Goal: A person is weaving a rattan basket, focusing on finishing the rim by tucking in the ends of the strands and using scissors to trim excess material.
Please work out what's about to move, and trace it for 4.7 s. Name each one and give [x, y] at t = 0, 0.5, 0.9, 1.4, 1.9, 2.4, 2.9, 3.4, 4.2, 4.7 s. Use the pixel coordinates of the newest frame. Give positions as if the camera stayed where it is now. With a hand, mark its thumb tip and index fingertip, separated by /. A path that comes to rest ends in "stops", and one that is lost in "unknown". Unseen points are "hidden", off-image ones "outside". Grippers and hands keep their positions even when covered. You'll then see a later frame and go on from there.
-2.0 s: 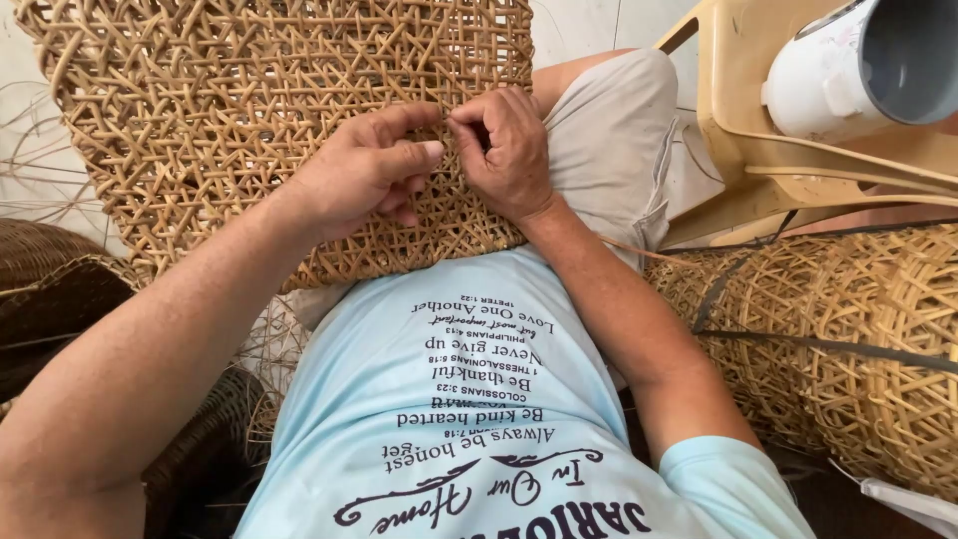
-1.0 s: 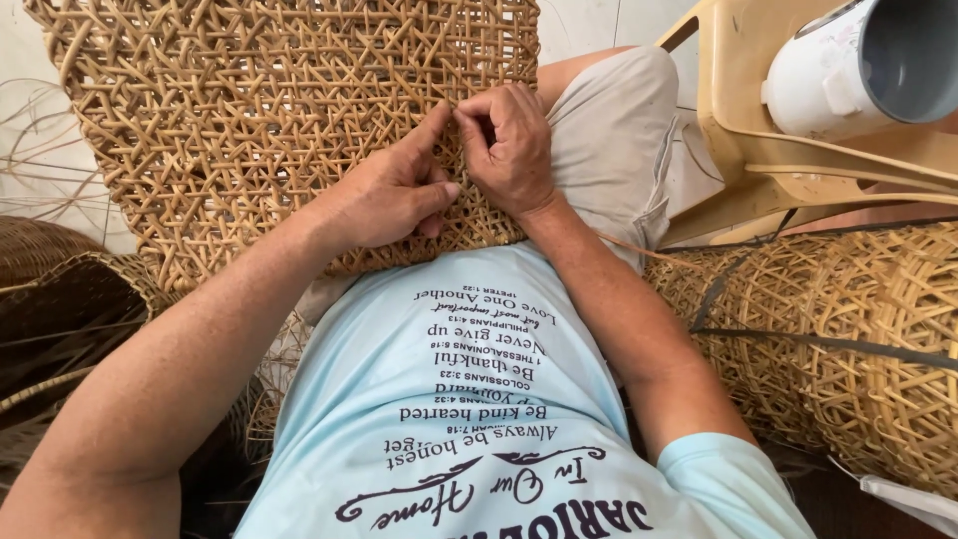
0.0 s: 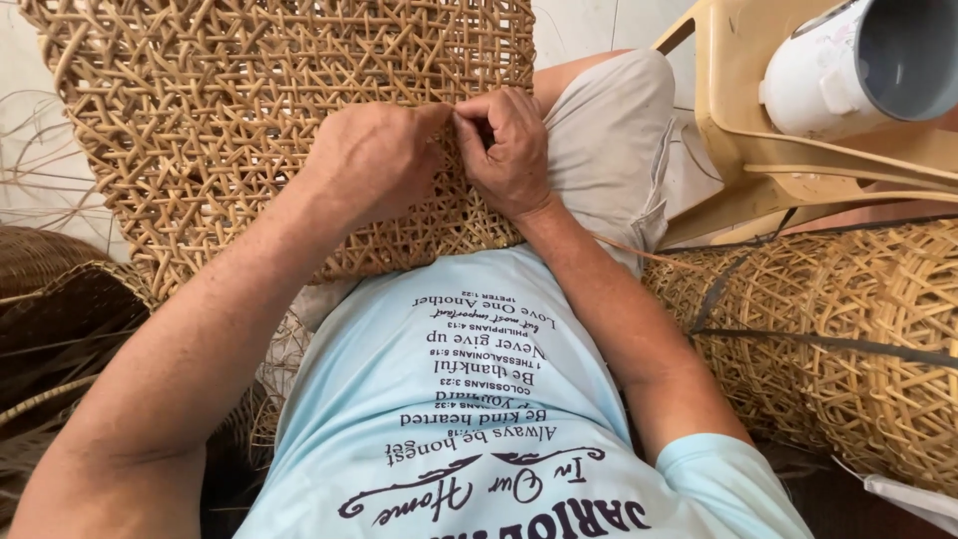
rectangular open-weave rattan basket: [296, 127] [293, 127] [291, 127] [289, 132] [302, 150] stops
left hand: [431, 140]/[425, 137] [438, 107]/[437, 110] [438, 100]/[415, 108] [447, 96]/[421, 105] [444, 99]/[447, 98] [445, 93]/[457, 100] [443, 100]/[458, 106] [443, 102]/[460, 108] [440, 102]/[458, 114] [441, 104]/[460, 122]
right hand: [458, 115]/[463, 120] [465, 119]/[462, 119] [459, 118]/[461, 122] [471, 131]/[469, 104] [535, 200]/[544, 174] [545, 206]/[536, 188] [544, 214]/[540, 183] [552, 220]/[541, 188] [535, 214]/[517, 201] [549, 225]/[543, 192]

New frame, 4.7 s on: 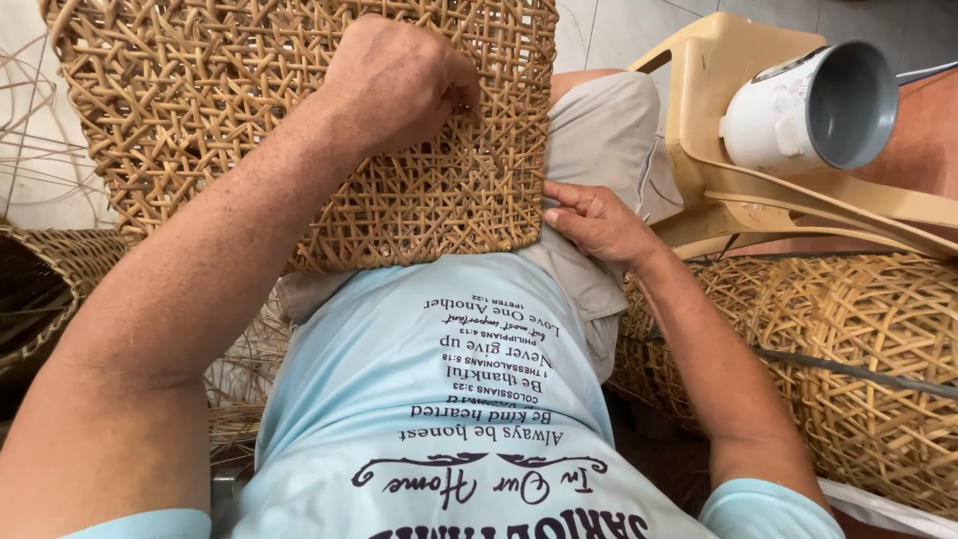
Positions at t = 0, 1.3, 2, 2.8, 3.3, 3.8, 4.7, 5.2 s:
rectangular open-weave rattan basket: [308, 120] [315, 120] [312, 118] [315, 127] [320, 130] [325, 130] [320, 123] [327, 138]
left hand: [457, 87]/[474, 107] [459, 87]/[471, 110] [458, 90]/[474, 109] [462, 86]/[466, 93] [453, 89]/[469, 106] [449, 86]/[468, 107] [461, 81]/[473, 81] [405, 89]/[401, 77]
right hand: [548, 218]/[542, 185] [549, 206]/[545, 182] [547, 208]/[540, 186] [499, 151]/[479, 113] [550, 207]/[552, 196] [553, 215]/[543, 194] [556, 219]/[543, 188] [560, 213]/[556, 166]

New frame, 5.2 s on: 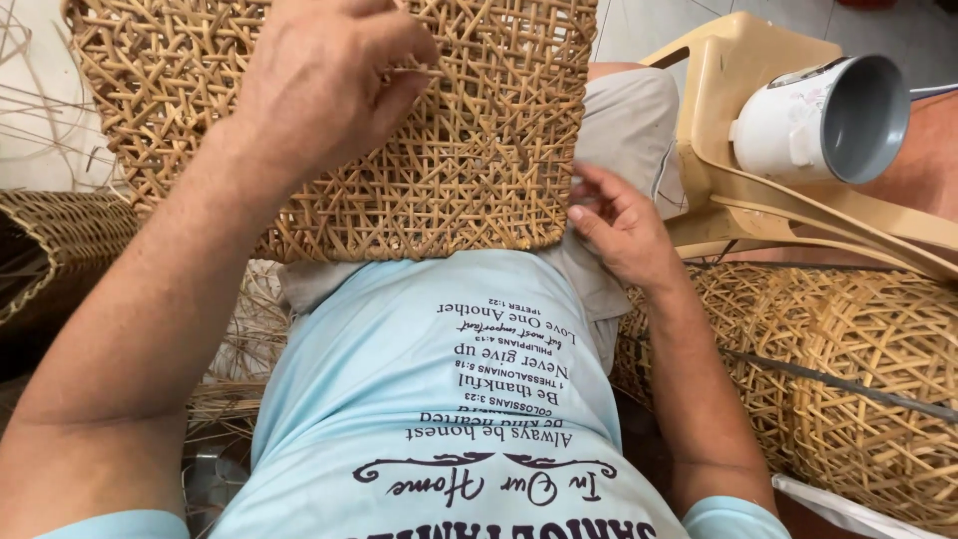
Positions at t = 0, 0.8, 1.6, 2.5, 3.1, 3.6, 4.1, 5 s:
rectangular open-weave rattan basket: [335, 120] [327, 131] [318, 122] [318, 106] [331, 98] [350, 92] [332, 83] [317, 90]
left hand: [424, 73]/[421, 60] [433, 143]/[419, 135] [443, 136]/[420, 130] [464, 91]/[474, 57] unknown
right hand: [573, 213]/[572, 163] [487, 117]/[493, 112] [495, 108]/[496, 114] [484, 107]/[490, 68] [494, 101]/[502, 112] outside [522, 126]/[521, 98] [491, 95]/[489, 61]

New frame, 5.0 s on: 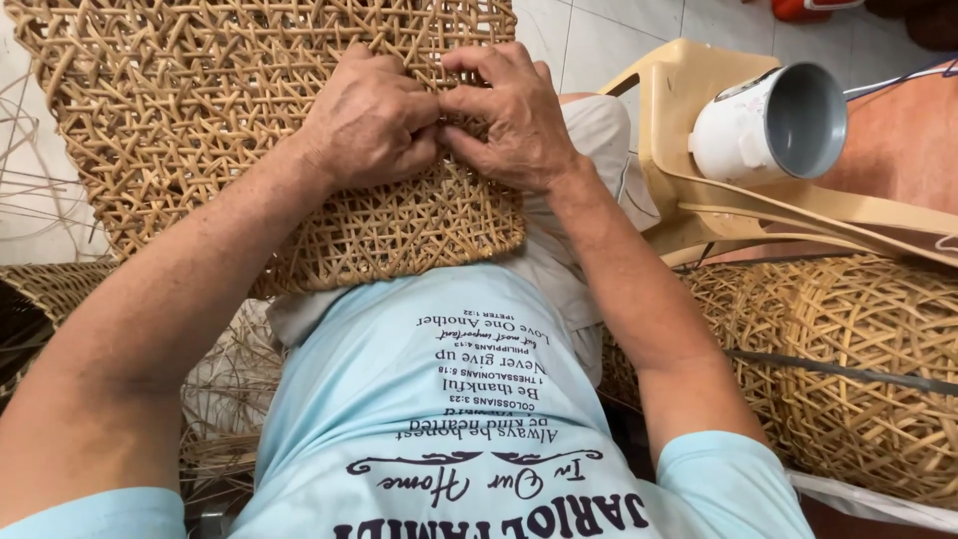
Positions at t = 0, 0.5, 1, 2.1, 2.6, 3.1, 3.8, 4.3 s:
rectangular open-weave rattan basket: [284, 142] [287, 134] [289, 146] [298, 160] [295, 158] [291, 155] stops
left hand: [436, 133]/[418, 135] [422, 117]/[396, 133] [409, 161]/[390, 133] [407, 146]/[402, 124] [412, 140]/[403, 121] [415, 125]/[404, 134] [449, 151]/[422, 142] [449, 148]/[431, 140]
right hand: [442, 131]/[436, 101] [431, 124]/[437, 116] [445, 145]/[434, 137] [436, 135]/[429, 117] [449, 140]/[437, 135] [435, 139]/[432, 133] [437, 141]/[447, 152] [432, 144]/[447, 153]

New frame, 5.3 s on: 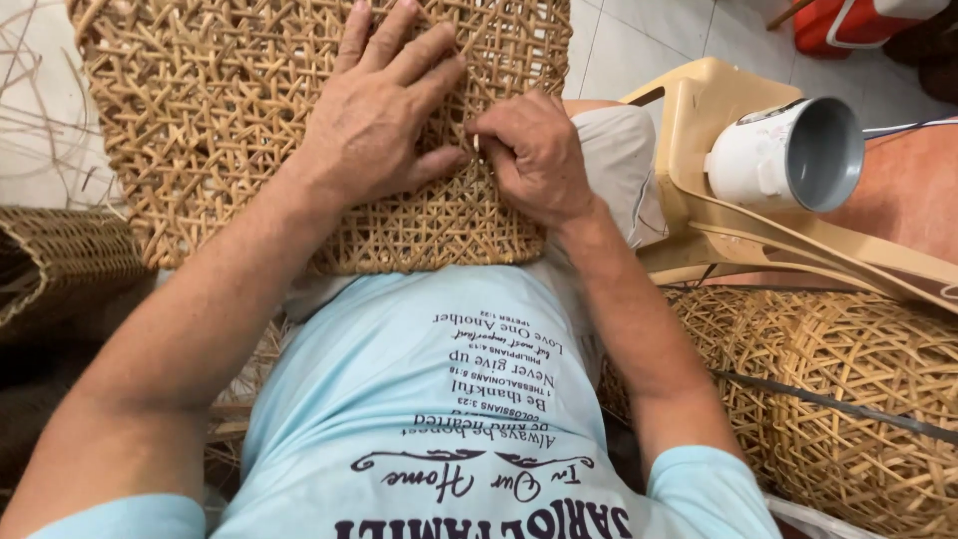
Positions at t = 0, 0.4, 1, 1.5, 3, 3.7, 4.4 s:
rectangular open-weave rattan basket: [326, 129] [327, 128] [328, 116] [340, 112] [335, 107] [325, 102] [317, 106]
left hand: [466, 157]/[467, 56] [459, 151]/[459, 24] [469, 159]/[473, 36] [467, 158]/[465, 27] [467, 160]/[472, 99] [503, 163]/[494, 147] [500, 53]/[463, 60]
right hand: [485, 131]/[474, 142] [477, 102]/[463, 108] [490, 142]/[471, 149] [465, 119]/[445, 129] [501, 118]/[474, 110] [528, 97]/[581, 40] [516, 91]/[572, 30]

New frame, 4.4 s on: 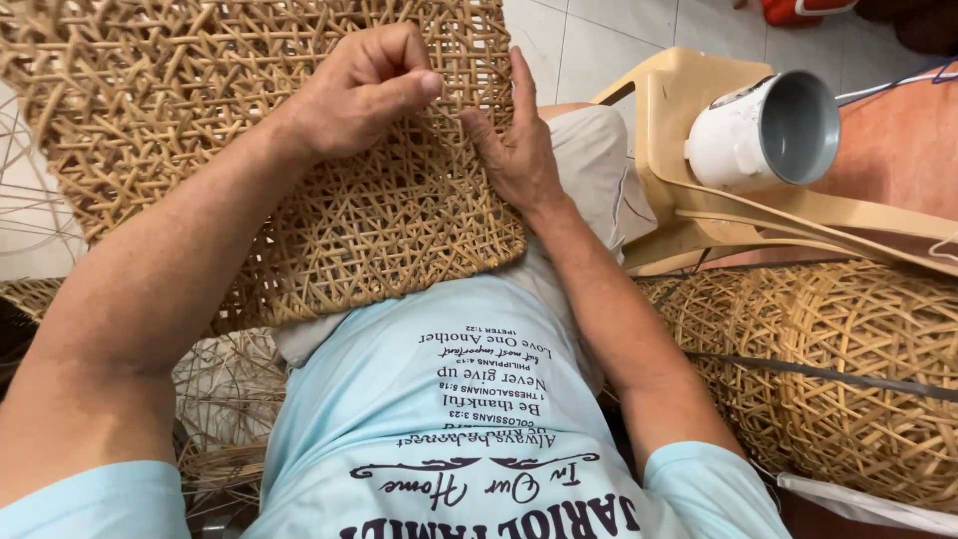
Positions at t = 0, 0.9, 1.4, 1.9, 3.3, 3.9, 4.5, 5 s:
rectangular open-weave rattan basket: [277, 154] [284, 153] [285, 156] [296, 165] [306, 168] [297, 167] [295, 162] [292, 161]
left hand: [442, 83]/[409, 94] [416, 104]/[405, 118] [422, 133]/[420, 126] [416, 172]/[407, 145] [407, 192]/[424, 152] [411, 182]/[417, 156] [427, 164]/[408, 148] [425, 160]/[418, 140]
right hand: [467, 114]/[517, 47] [430, 145]/[422, 125] [451, 144]/[446, 124] [455, 128]/[462, 145] [436, 144]/[452, 156] [437, 138]/[440, 137] [441, 139]/[444, 138] [444, 136]/[452, 140]

